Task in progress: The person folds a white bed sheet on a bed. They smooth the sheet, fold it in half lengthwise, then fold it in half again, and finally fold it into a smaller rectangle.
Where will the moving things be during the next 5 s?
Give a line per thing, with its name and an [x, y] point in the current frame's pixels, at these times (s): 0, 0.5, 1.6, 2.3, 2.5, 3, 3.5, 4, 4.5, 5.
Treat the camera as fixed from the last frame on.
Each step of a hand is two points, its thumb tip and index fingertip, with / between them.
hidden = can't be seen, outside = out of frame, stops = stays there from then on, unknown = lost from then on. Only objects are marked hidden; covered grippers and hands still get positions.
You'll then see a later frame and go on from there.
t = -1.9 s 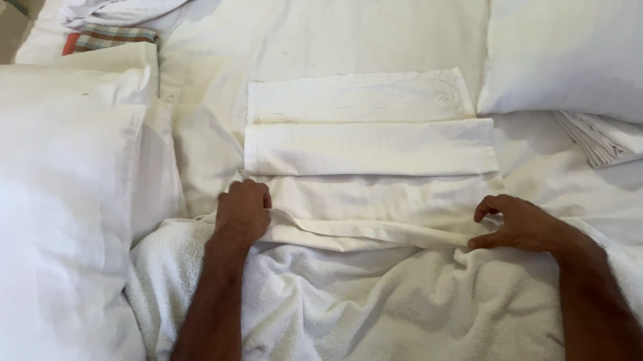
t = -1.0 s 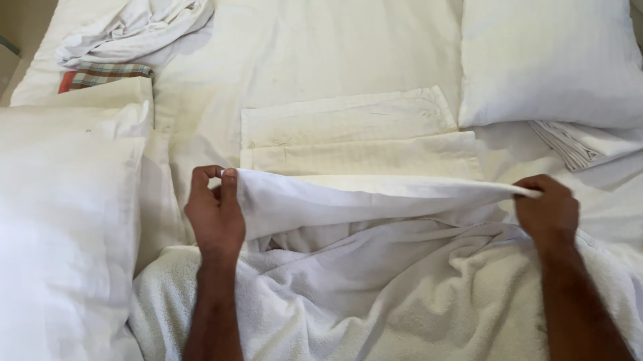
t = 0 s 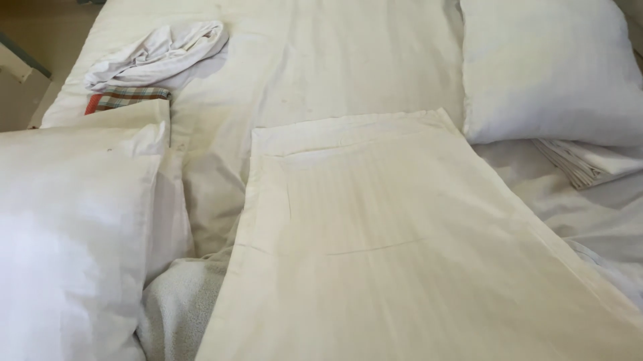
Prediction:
white hemmed sheet: [402, 251] [396, 220] [355, 186] [360, 173] [359, 175] [357, 178] [360, 182] [358, 175] [356, 179] [358, 180]
left hand: [151, 324]/[161, 322] [214, 181]/[220, 187] [252, 121]/[243, 124] [262, 225]/[247, 232] [255, 242]/[233, 241] [246, 238]/[232, 226] [257, 266]/[241, 249] [243, 232]/[235, 212] [237, 243]/[235, 231] [238, 223]/[229, 209]

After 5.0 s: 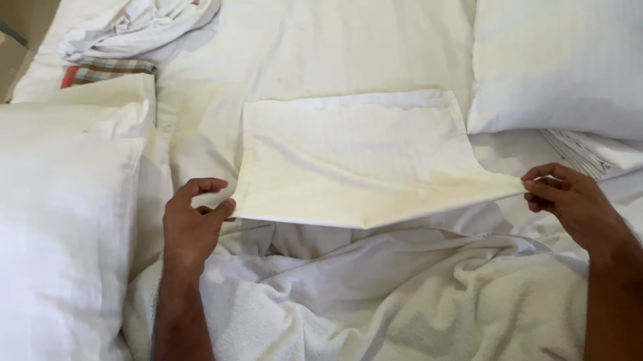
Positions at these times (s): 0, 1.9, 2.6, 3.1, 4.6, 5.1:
white hemmed sheet: [362, 162] [360, 3] [360, 136] [364, 147] stops
left hand: [233, 205]/[223, 190] [193, 15]/[193, 21] [246, 205]/[235, 195] [298, 190]/[280, 169] [325, 210]/[304, 175] [285, 235]/[284, 199]
right hand: [528, 187]/[524, 182] outside [511, 181]/[508, 175] [474, 172]/[470, 161] [441, 196]/[461, 168] [485, 195]/[508, 187]

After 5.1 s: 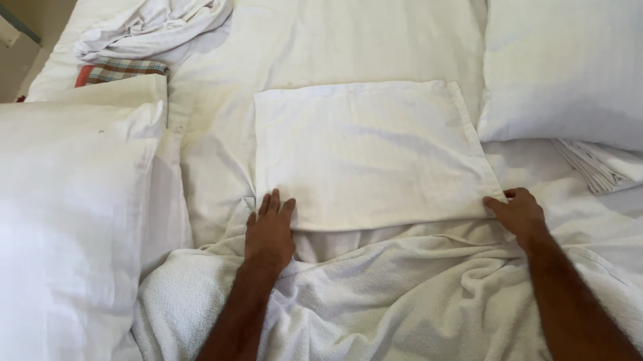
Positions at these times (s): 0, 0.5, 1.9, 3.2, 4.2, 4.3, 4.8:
white hemmed sheet: [370, 155] [372, 173] [374, 163] stops
left hand: [291, 235]/[291, 200] [282, 253]/[279, 244] [361, 212]/[356, 180] [327, 133]/[320, 108] [324, 120]/[323, 99] [311, 117]/[309, 95] [324, 118]/[320, 96]
right hand: [488, 200]/[511, 193] [501, 224]/[513, 223] [404, 192]/[414, 164] [414, 118]/[426, 96] [364, 119]/[371, 97] [371, 118]/[379, 95] [337, 122]/[342, 99]

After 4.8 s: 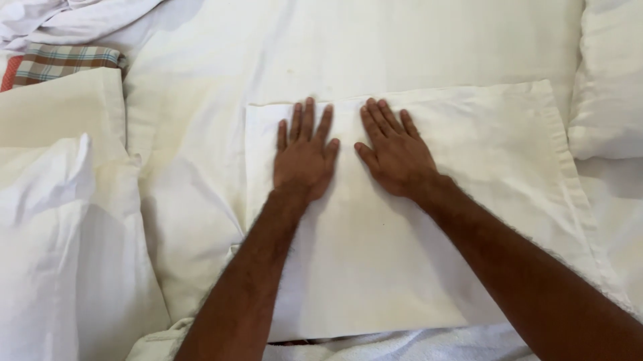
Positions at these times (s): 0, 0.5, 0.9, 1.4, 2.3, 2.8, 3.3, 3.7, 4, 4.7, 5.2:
left hand: [338, 141]/[331, 107] [318, 139]/[296, 103] [306, 179]/[285, 143] [334, 229]/[319, 187] [337, 278]/[308, 233] [348, 301]/[319, 251] [355, 303]/[320, 251] [387, 320]/[365, 264] [386, 320]/[362, 261] [486, 289]/[475, 244] [472, 269]/[451, 223]
right hand: [358, 147]/[363, 109] [372, 140]/[390, 96] [378, 186]/[390, 141] [380, 235]/[387, 188] [397, 301]/[406, 249] [404, 348]/[408, 287] outside/[437, 296] [469, 330]/[486, 267] [504, 333]/[530, 265] [486, 264]/[511, 218] [497, 250]/[544, 218]

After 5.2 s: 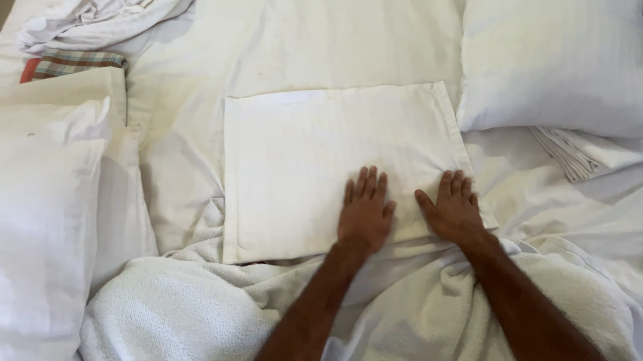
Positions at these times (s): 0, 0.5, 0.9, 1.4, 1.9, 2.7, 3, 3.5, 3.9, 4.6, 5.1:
white hemmed sheet: [347, 167] [347, 167] [347, 167] [347, 167] [347, 167] [347, 167] [347, 167] [347, 167] [347, 167] [358, 168] [350, 87]
left hand: [396, 201]/[382, 173] [372, 190]/[360, 159] [368, 179]/[353, 151] [372, 167]/[365, 139] [366, 153]/[358, 122] [372, 129]/[371, 101] [369, 122]/[365, 95] [344, 107]/[343, 84] [282, 96]/[275, 75] [230, 105]/[224, 99] outside
right hand: [417, 194]/[450, 171] [413, 183]/[433, 156] [416, 176]/[442, 149] [404, 159]/[420, 134] [396, 148]/[412, 121] [386, 126]/[391, 99] [395, 113]/[406, 88] [394, 103]/[405, 80] [423, 98]/[428, 79] [446, 102]/[451, 94] unknown

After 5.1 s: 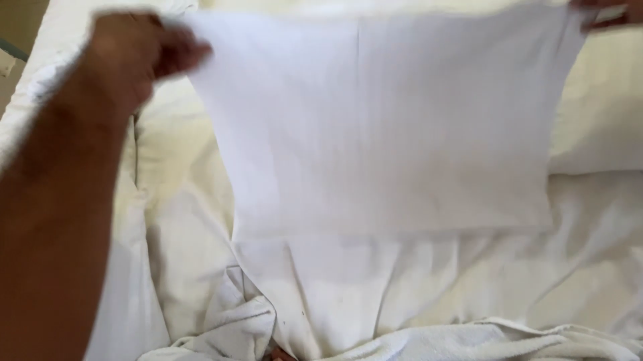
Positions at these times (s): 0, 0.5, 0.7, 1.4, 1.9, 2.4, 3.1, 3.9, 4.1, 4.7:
white hemmed sheet: [387, 125] [401, 98] [393, 173] [381, 200] [386, 193] stops
left hand: [174, 18]/[175, 25] [175, 150]/[181, 147] [249, 257]/[242, 244] [249, 304]/[227, 262] [256, 298]/[228, 257] [316, 257]/[283, 218] [367, 282]/[358, 237] [349, 243]/[330, 205] [389, 272]/[386, 230] [344, 236]/[324, 200]

